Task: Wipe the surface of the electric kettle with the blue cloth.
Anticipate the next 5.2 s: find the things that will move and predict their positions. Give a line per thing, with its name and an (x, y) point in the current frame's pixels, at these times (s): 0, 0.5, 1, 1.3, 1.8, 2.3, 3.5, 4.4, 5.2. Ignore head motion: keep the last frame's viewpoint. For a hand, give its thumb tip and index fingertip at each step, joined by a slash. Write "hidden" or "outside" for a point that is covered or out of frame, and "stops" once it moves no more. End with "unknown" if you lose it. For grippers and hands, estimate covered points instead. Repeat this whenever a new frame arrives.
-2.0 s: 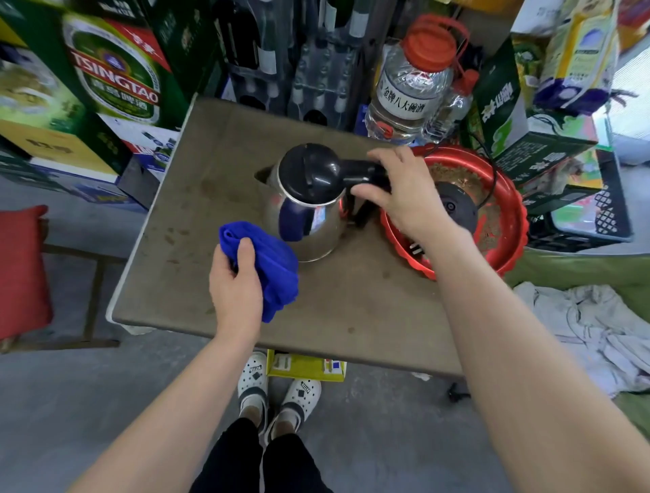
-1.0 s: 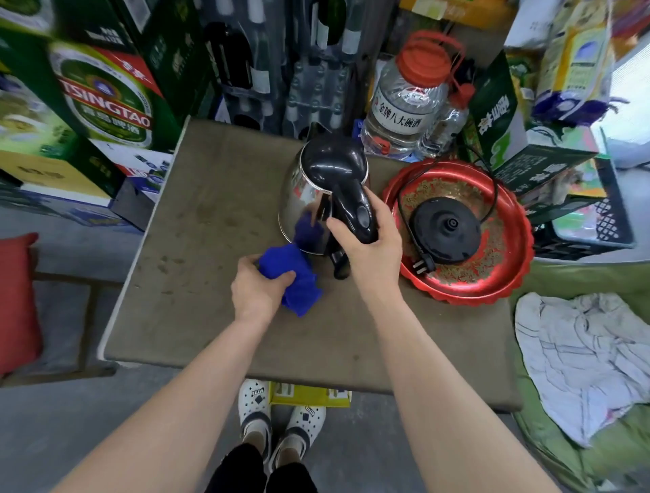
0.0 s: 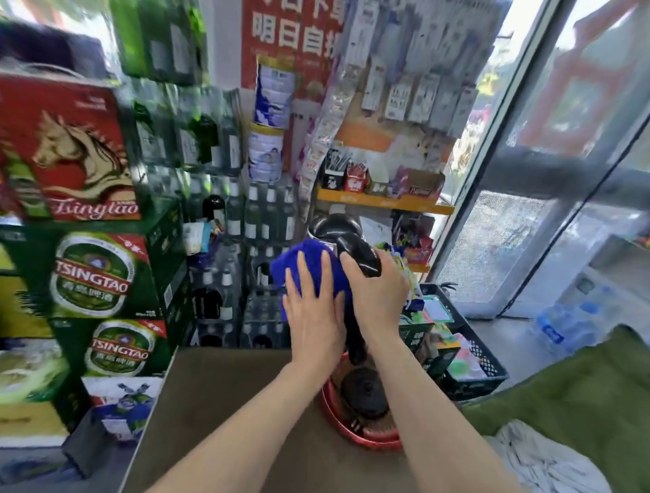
steel electric kettle with black lid and handle: (335, 266) (348, 227) (348, 235) (352, 215) (350, 216) (364, 218) (392, 217) (384, 219) (396, 220)
blue cloth: (308, 272) (318, 238) (316, 229) (321, 205) (321, 237) (340, 220) (378, 227) (365, 176) (379, 165)
left hand: (336, 289)/(317, 251) (352, 264)/(339, 220) (323, 225)/(298, 200) (347, 214)/(324, 178) (348, 242)/(314, 210) (375, 247)/(367, 201) (412, 268)/(420, 218) (374, 155)/(357, 131) (402, 176)/(379, 130)
right hand: (346, 255)/(352, 254) (377, 201)/(380, 208) (372, 190)/(377, 198) (381, 181)/(388, 180) (378, 176)/(390, 170) (393, 174)/(403, 169) (441, 161)/(444, 155) (448, 156)/(447, 151) (450, 154)/(460, 151)

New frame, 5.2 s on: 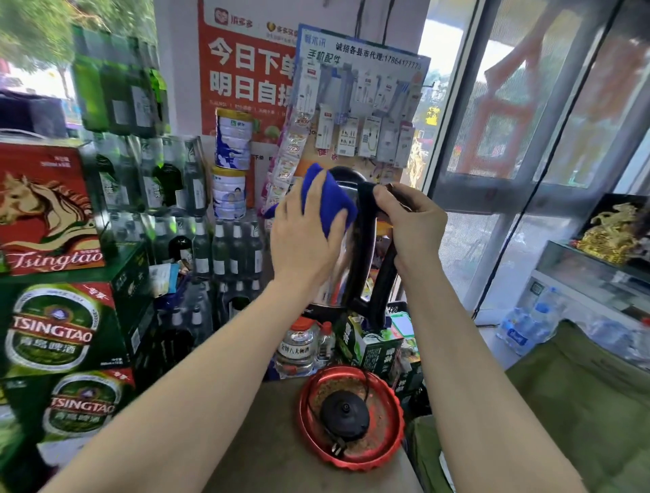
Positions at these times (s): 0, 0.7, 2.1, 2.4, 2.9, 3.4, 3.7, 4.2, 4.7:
steel electric kettle with black lid and handle: (340, 247) (327, 239) (284, 462) (303, 466) (301, 462) (287, 455) (281, 451) (283, 440) (281, 435)
blue cloth: (320, 203) (306, 221) (248, 462) (271, 478) (268, 471) (252, 472) (251, 463) (256, 466) outside
left hand: (338, 211)/(317, 176) (342, 242)/(329, 199) (235, 431)/(248, 433) (260, 445)/(274, 444) (269, 435)/(280, 440) (251, 442)/(260, 442) (246, 433)/(256, 427) (249, 435)/(257, 431) (249, 459)/(245, 456)
right hand: (374, 191)/(384, 188) (357, 183)/(367, 179) (318, 455)/(300, 426) (341, 463)/(322, 434) (322, 425)/(350, 423) (298, 417)/(308, 395) (280, 405)/(291, 395) (281, 419)/(283, 406) (280, 428)/(287, 413)

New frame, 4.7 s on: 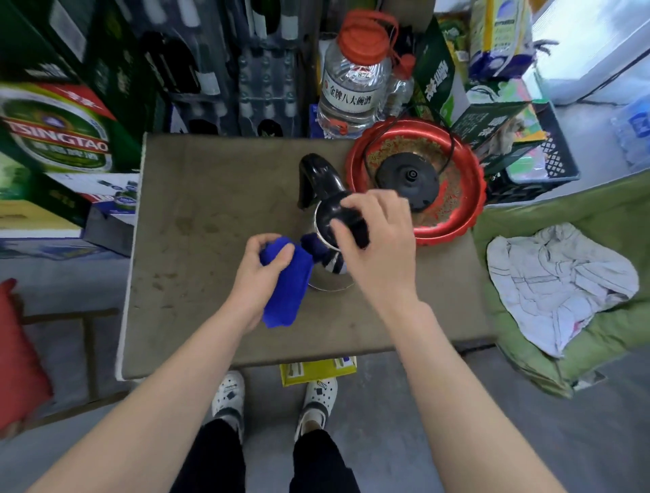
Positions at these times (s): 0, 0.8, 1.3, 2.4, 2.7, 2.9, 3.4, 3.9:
steel electric kettle with black lid and handle: (337, 232) (329, 220) (298, 186) (296, 182) (293, 196) (292, 195) (301, 189) (347, 171)
blue cloth: (286, 282) (329, 322) (307, 243) (305, 246) (330, 203) (313, 255) (349, 210) (360, 146)
left hand: (288, 246)/(283, 240) (297, 207)/(301, 175) (290, 208)/(269, 151) (289, 208)/(269, 153) (271, 214)/(268, 153) (271, 219)/(263, 165) (260, 195)/(250, 129) (300, 171)/(293, 98)
right hand: (337, 223)/(349, 202) (340, 316)/(345, 310) (322, 219)/(336, 211) (320, 231)/(329, 227) (340, 184)/(351, 171) (330, 228)/(334, 225) (368, 163)/(363, 156) (355, 122)/(371, 68)

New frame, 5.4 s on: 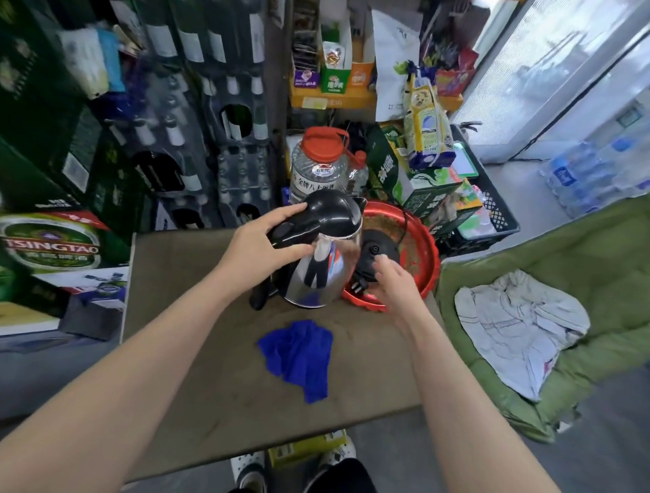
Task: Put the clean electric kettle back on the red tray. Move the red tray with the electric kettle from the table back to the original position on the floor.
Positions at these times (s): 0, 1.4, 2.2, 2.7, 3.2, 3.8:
steel electric kettle with black lid and handle: (320, 247) (391, 231) (372, 229) (369, 233) (338, 269) outside
round red tray: (384, 256) (384, 256) (382, 260) (381, 268) (360, 309) outside
black kettle base with cord: (374, 254) hidden hidden (376, 274) (355, 316) outside
left hand: (314, 248)/(310, 201) (383, 230)/(376, 206) (344, 278)/(315, 266) (339, 291)/(323, 276) (299, 359)/(278, 335) outside
right hand: (376, 259)/(373, 260) (430, 218)/(422, 211) (428, 244)/(434, 238) (427, 256)/(426, 244) (419, 289)/(418, 272) (268, 475)/(253, 439)

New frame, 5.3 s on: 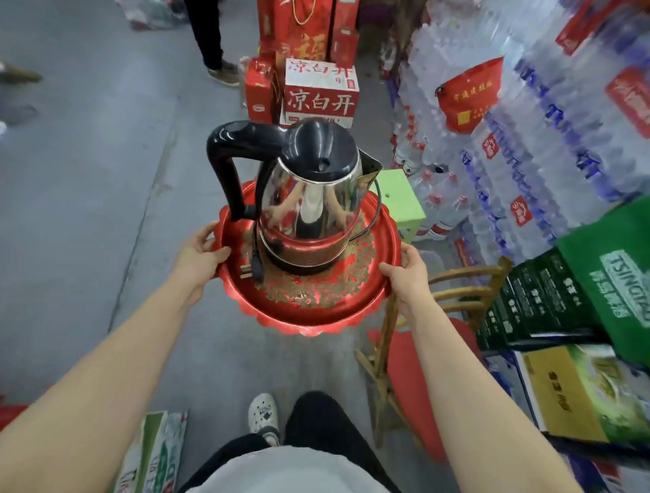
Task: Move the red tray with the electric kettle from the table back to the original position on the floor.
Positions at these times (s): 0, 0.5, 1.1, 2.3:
steel electric kettle with black lid and handle: (310, 195) (311, 86) (313, 30) (322, 72)
round red tray: (309, 252) (306, 124) (302, 50) (316, 76)
black kettle base with cord: (303, 254) (303, 126) (300, 51) hidden
left hand: (229, 251)/(223, 225) (250, 114)/(247, 98) (263, 39)/(266, 23) (296, 63)/(301, 58)
right hand: (381, 269)/(389, 248) (357, 141)/(367, 129) (337, 71)/(345, 62) (327, 93)/(333, 91)

